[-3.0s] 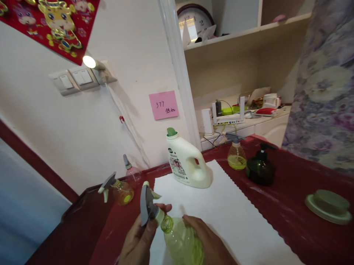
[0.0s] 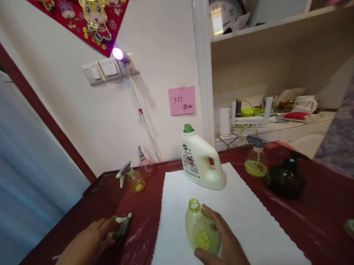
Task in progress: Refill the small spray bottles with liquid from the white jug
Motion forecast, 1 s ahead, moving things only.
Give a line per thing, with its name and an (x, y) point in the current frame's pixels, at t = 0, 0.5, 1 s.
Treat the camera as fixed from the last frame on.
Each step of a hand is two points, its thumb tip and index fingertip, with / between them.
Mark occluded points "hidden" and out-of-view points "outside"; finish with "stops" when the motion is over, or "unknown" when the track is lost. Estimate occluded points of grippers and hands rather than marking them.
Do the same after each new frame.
ribbed green spray bottle: (201, 228) (201, 220) (177, 209)
gray and green spray head with long tube: (122, 227) (116, 232) (116, 232)
left hand: (113, 236)/(121, 219) (200, 229)/(197, 205) (180, 215)/(172, 192)

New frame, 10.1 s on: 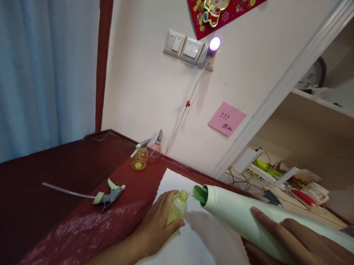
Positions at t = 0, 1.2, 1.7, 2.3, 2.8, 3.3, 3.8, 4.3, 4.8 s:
gray and green spray head with long tube: (110, 195) (110, 195) (110, 195) (110, 195) (110, 195) (110, 195) (110, 195) (110, 192) (123, 173)
white jug with green spout: hidden hidden hidden (241, 213) (225, 186) (208, 174) (209, 178) stops
left hand: (178, 221)/(179, 194) (179, 220)/(179, 193) (178, 220)/(179, 193) (176, 217)/(175, 192) (175, 210)/(171, 189) (176, 207)/(169, 186) (176, 211)/(171, 184) (107, 195)/(117, 189) (124, 178)/(127, 164)

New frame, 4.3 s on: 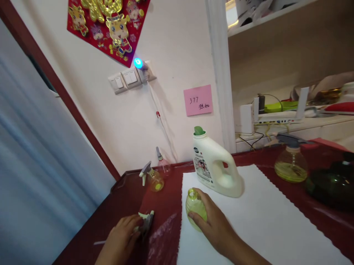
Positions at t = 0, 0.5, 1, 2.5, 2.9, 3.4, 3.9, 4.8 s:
gray and green spray head with long tube: (144, 224) (139, 205) (149, 155) (185, 181) (185, 182) (186, 181) (189, 186) (189, 190)
left hand: (140, 228)/(147, 218) (136, 210)/(137, 197) (160, 162)/(153, 154) (194, 190)/(188, 182) (194, 192)/(189, 183) (194, 190)/(185, 179) (196, 190)/(188, 184) (191, 192)/(186, 184)

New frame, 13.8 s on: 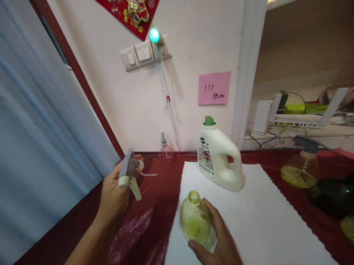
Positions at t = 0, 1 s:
small round yellow spray bottle: (195, 219) (201, 208)
right hand: (196, 240)/(204, 201) (201, 223)/(208, 193)

